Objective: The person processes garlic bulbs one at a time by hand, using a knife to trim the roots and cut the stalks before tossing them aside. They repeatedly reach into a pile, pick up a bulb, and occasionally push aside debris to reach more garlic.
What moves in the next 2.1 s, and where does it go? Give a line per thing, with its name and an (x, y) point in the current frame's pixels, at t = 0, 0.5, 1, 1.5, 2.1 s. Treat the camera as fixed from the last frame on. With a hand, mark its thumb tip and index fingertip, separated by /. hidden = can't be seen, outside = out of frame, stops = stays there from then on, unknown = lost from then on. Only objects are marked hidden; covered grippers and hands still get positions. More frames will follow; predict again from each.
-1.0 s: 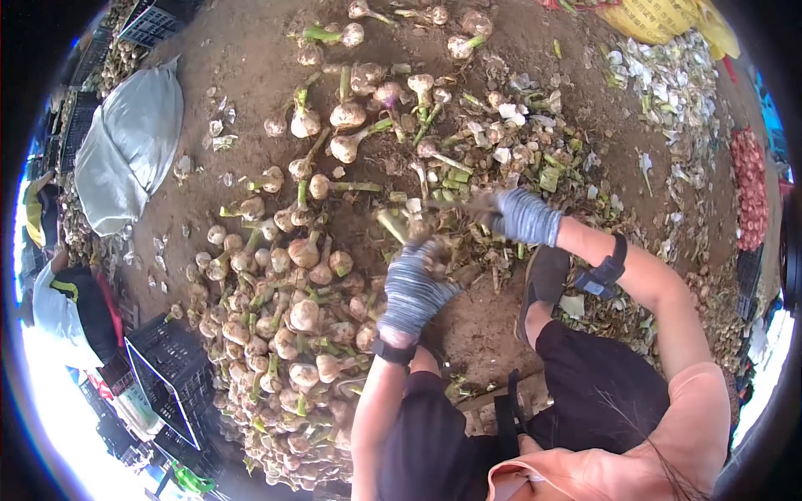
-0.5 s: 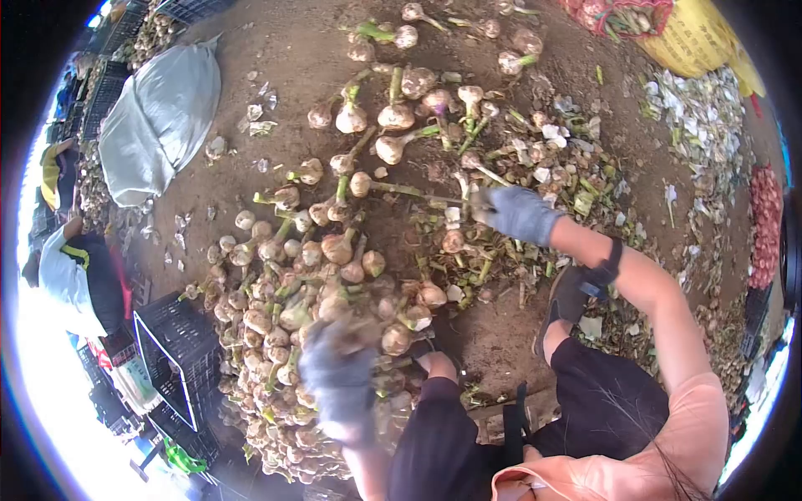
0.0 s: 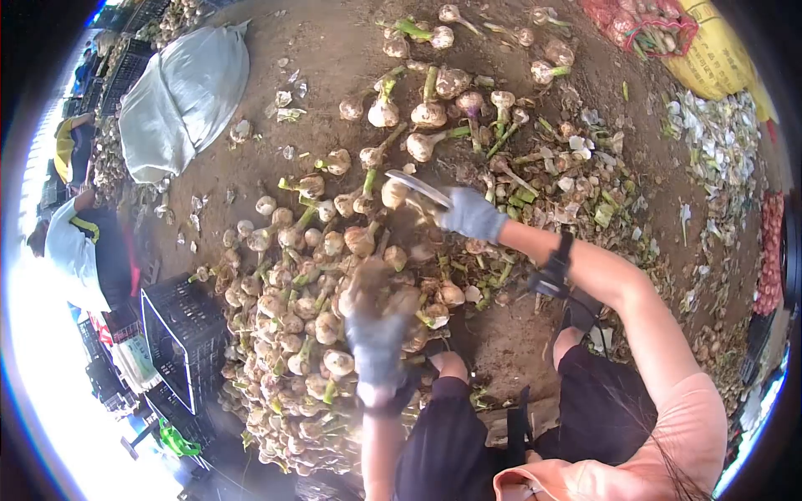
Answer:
knife: (422, 189) (483, 246) (476, 272) (519, 221) (513, 235)
garlic bulb with long stalk: (395, 193) (453, 247) (474, 257) (502, 274) (482, 275)
left hand: (414, 292)/(378, 261) (448, 238)/(453, 227) (486, 272)/(478, 262) (512, 280)/(500, 257) (504, 282)/(490, 281)
right hand: (436, 219)/(431, 205) (511, 244)/(496, 222) (508, 249)/(503, 234) (549, 218)/(546, 209) (536, 237)/(539, 232)

